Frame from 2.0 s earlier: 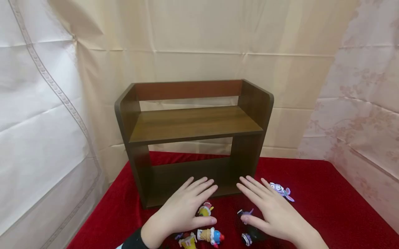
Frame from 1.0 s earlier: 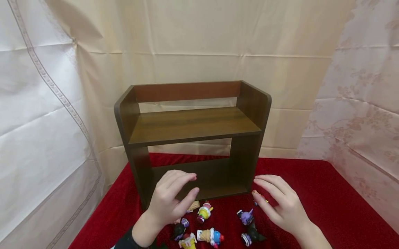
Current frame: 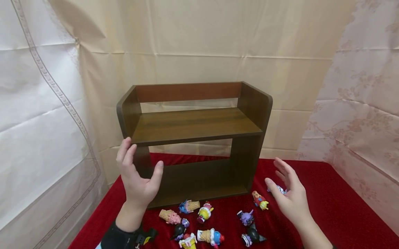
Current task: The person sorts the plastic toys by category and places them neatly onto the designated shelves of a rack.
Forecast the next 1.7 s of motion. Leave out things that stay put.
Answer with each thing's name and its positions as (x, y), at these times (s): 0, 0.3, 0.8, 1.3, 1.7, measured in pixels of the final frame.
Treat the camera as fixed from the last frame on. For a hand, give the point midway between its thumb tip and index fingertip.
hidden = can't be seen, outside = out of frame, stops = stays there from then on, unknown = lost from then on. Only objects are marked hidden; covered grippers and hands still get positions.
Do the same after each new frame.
left hand: (149, 154) (138, 147) (132, 145) (137, 146) (142, 147)
right hand: (273, 170) (271, 169) (264, 165) (259, 158) (251, 154)

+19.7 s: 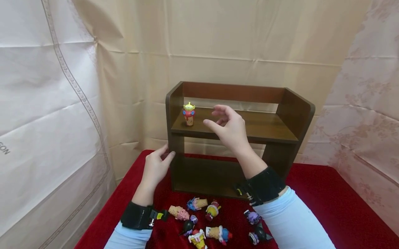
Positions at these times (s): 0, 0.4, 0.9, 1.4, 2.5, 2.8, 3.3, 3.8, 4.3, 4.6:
right hand: (209, 115) (219, 125) (226, 149) (227, 177) (228, 205) (227, 214) (228, 230) (226, 234) (222, 237) (220, 237)

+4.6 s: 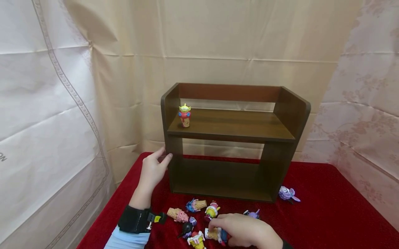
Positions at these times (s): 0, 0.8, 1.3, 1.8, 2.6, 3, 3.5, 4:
blue and white ice cream cone toy with red cherry: (218, 235) (217, 230) (220, 226) (221, 226) (221, 225) (222, 211) (229, 194) (229, 187)
right hand: (219, 238) (216, 234) (217, 226) (218, 226) (218, 227) (218, 213) (225, 196) (230, 189)

